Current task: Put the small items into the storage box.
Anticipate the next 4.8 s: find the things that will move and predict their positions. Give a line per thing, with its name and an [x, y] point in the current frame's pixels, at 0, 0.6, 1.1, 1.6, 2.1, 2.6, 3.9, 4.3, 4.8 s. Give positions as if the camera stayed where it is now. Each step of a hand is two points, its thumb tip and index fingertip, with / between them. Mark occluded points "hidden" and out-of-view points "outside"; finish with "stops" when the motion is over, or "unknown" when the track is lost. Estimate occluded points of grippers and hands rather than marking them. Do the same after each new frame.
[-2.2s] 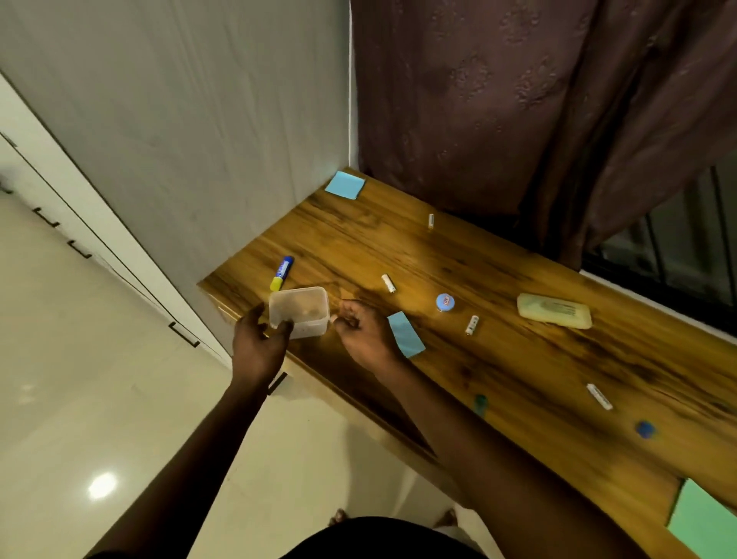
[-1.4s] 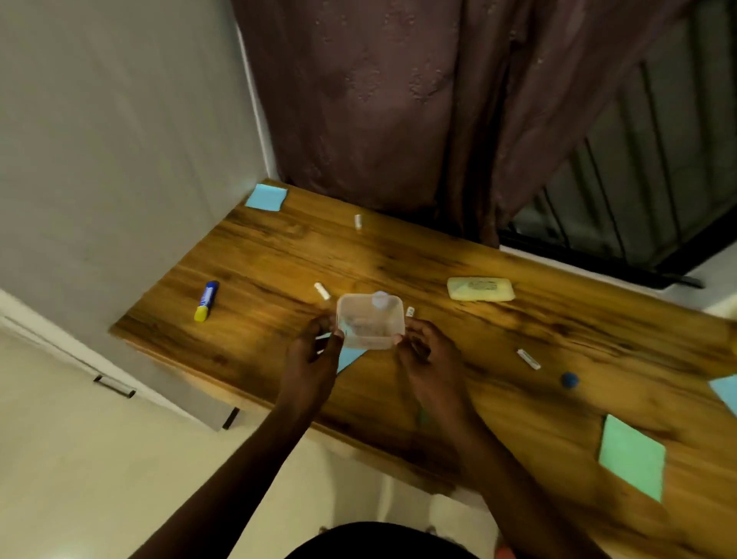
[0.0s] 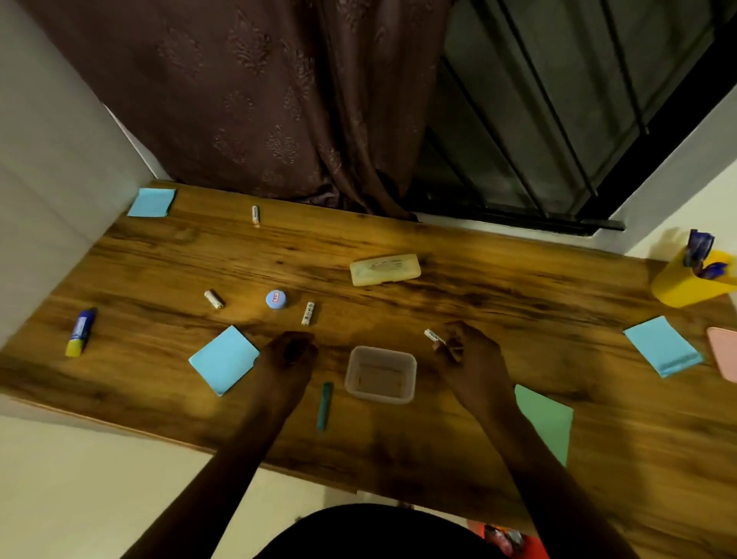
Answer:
white battery: [436, 339] [426, 326] hidden hidden hidden hidden hidden hidden hidden
white battery: [309, 312] [309, 312] [308, 312] [317, 328] [363, 341] [362, 364] hidden hidden hidden
white battery: [213, 299] [213, 299] [213, 299] [213, 299] [213, 299] [213, 299] [209, 294] [199, 302] [144, 287]
left hand: [310, 343]/[308, 332] [293, 328]/[289, 314] [302, 327]/[306, 312] [309, 339]/[313, 332] [351, 362]/[353, 344] [307, 340]/[310, 335] [219, 293]/[204, 288] [200, 305]/[197, 299] [138, 286]/[138, 275]
right hand: [437, 344]/[439, 332] [422, 326]/[423, 315] [364, 371]/[355, 383] [356, 369]/[354, 371] [359, 343]/[365, 337] [358, 369]/[367, 366] [276, 320]/[284, 329] [233, 271]/[240, 272] [234, 228]/[237, 206]

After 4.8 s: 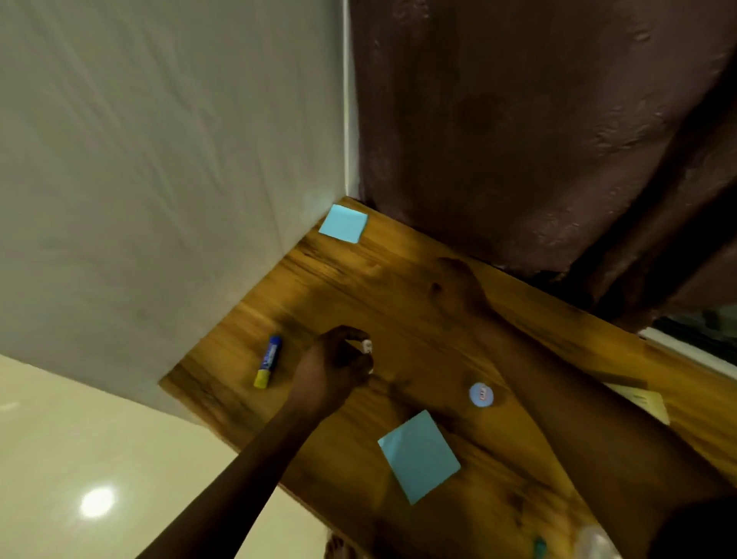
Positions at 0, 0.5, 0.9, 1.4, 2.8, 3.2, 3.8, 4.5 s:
white battery: [367, 352] [343, 361] [432, 389] [599, 508] outside [621, 558] outside outside
white battery: [446, 279] [438, 286] [494, 371] outside hidden hidden hidden outside
left hand: [370, 354]/[370, 340] [347, 359]/[347, 345] [432, 390]/[433, 371] [589, 507]/[603, 483] outside [615, 558]/[625, 536] [621, 558]/[631, 538] outside
right hand: [436, 286]/[441, 260] [442, 286]/[442, 274] [493, 376]/[496, 351] outside outside outside/[631, 550] outside outside

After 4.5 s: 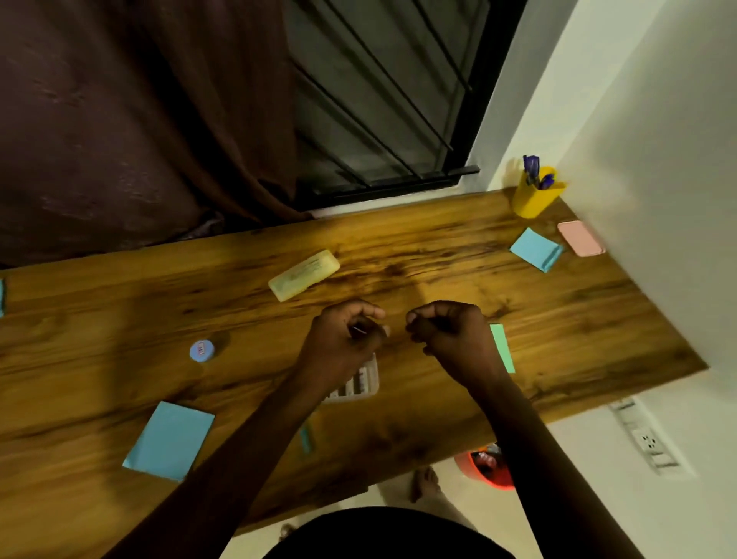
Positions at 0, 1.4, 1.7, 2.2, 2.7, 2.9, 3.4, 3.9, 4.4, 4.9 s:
pink box lid: [582, 239] [599, 252] [596, 259] [594, 257] [476, 266] [421, 284] [345, 353] [346, 372] stops
left hand: [387, 326]/[386, 315] [574, 275]/[570, 269] [574, 284]/[572, 278] [558, 282]/[560, 277] [454, 265]/[448, 264] [397, 293]/[391, 286] [315, 359]/[307, 343] [315, 380]/[310, 369] [316, 376]/[312, 366] [313, 377]/[312, 347]
right hand: [414, 318]/[409, 321] [584, 287]/[589, 277] [587, 281]/[609, 266] [603, 267]/[599, 264] [496, 298]/[491, 275] [460, 319]/[442, 291] [376, 358]/[373, 334] [378, 367]/[374, 348] stops

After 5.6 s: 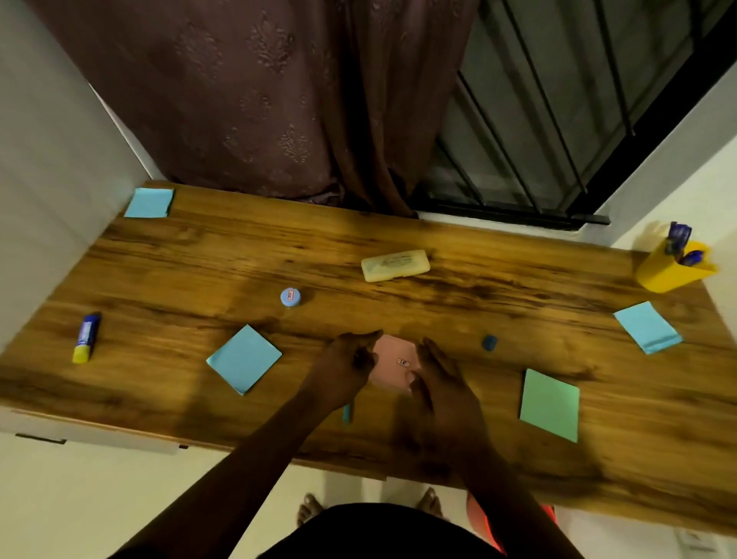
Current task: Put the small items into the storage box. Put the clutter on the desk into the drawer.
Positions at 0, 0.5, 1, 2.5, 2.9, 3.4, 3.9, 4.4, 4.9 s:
wooden desk drawer: hidden hidden [209, 469] [206, 448] [203, 455] [147, 483] [164, 484] [162, 511] [157, 544]
left hand: [374, 354]/[380, 331] [374, 352]/[379, 328] [299, 417]/[302, 403] [108, 418]/[138, 421] [100, 440]/[126, 448] [103, 495]/[113, 480] [117, 498]/[122, 500] [106, 548]/[108, 549] outside
right hand: [412, 380]/[417, 343] [417, 378]/[424, 345] [354, 468]/[350, 447] [295, 457]/[273, 446] [289, 479]/[264, 467] [188, 520]/[196, 509] [211, 509]/[235, 510] outside outside

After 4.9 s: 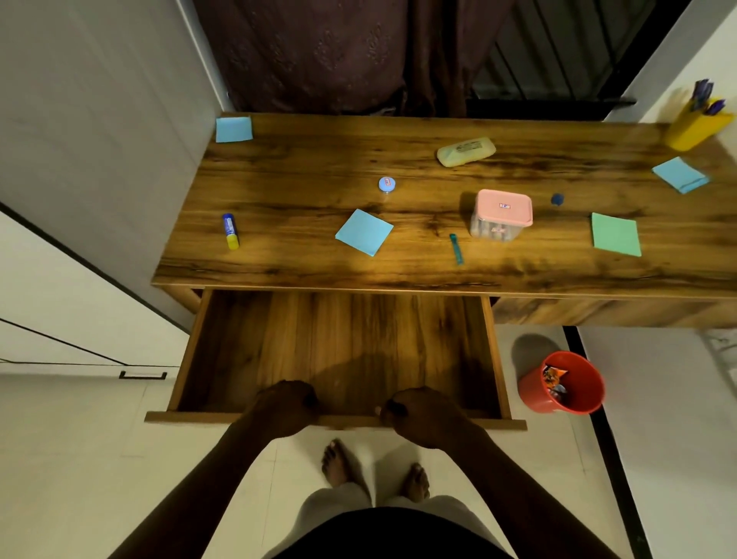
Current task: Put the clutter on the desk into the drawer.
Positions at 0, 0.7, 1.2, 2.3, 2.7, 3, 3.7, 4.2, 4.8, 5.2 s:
clear plastic storage box: [499, 222] [499, 222] [499, 222] [487, 226] [398, 256] [313, 299] [260, 323] [247, 312] stops
pink box lid: [504, 207] [504, 207] [504, 207] [494, 207] [401, 238] [309, 283] [252, 309] [241, 301] stops
left hand: [317, 403]/[307, 410] [333, 415]/[317, 422] [403, 318]/[402, 320] [470, 215]/[467, 212] [375, 249]/[372, 240] [282, 300]/[287, 288] [237, 322]/[246, 324] [228, 313]/[236, 313] [250, 332]/[258, 332] [327, 279]/[333, 280]
right hand: [376, 407]/[397, 419] [379, 431]/[391, 430] [442, 327]/[437, 328] [520, 218]/[512, 218] [428, 250]/[426, 250] [339, 296]/[345, 293] [276, 318]/[285, 321] [266, 309]/[275, 310] [283, 305]/[288, 311] [361, 271]/[359, 272]

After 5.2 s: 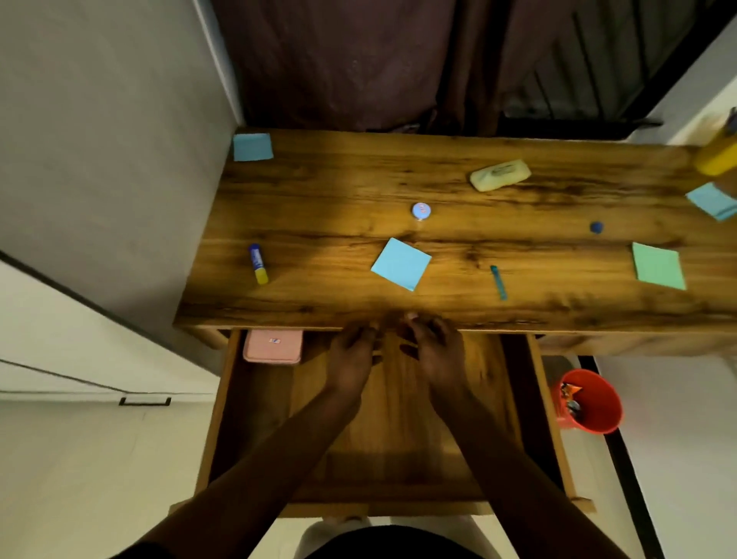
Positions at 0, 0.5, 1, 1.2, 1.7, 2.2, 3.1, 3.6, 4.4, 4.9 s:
pale yellow flat case: [500, 175] [500, 175] [500, 175] [496, 176] [492, 203] [420, 290] [261, 418] [251, 421] [255, 430] [255, 430]
left hand: [373, 325]/[377, 324] [473, 235]/[468, 234] [486, 175]/[482, 159] [491, 176]/[485, 163] [496, 206]/[484, 197] [421, 306]/[410, 285] [252, 429]/[257, 420] [248, 418]/[248, 407] [360, 352]/[359, 338] [418, 318]/[419, 307]
right hand: [411, 317]/[406, 316] [518, 254]/[516, 249] [536, 211]/[528, 209] [524, 206]/[517, 203] [517, 206]/[509, 203] [440, 287]/[445, 281] [263, 426]/[274, 413] [272, 443]/[275, 423] [429, 324]/[426, 320] [494, 286]/[505, 279]

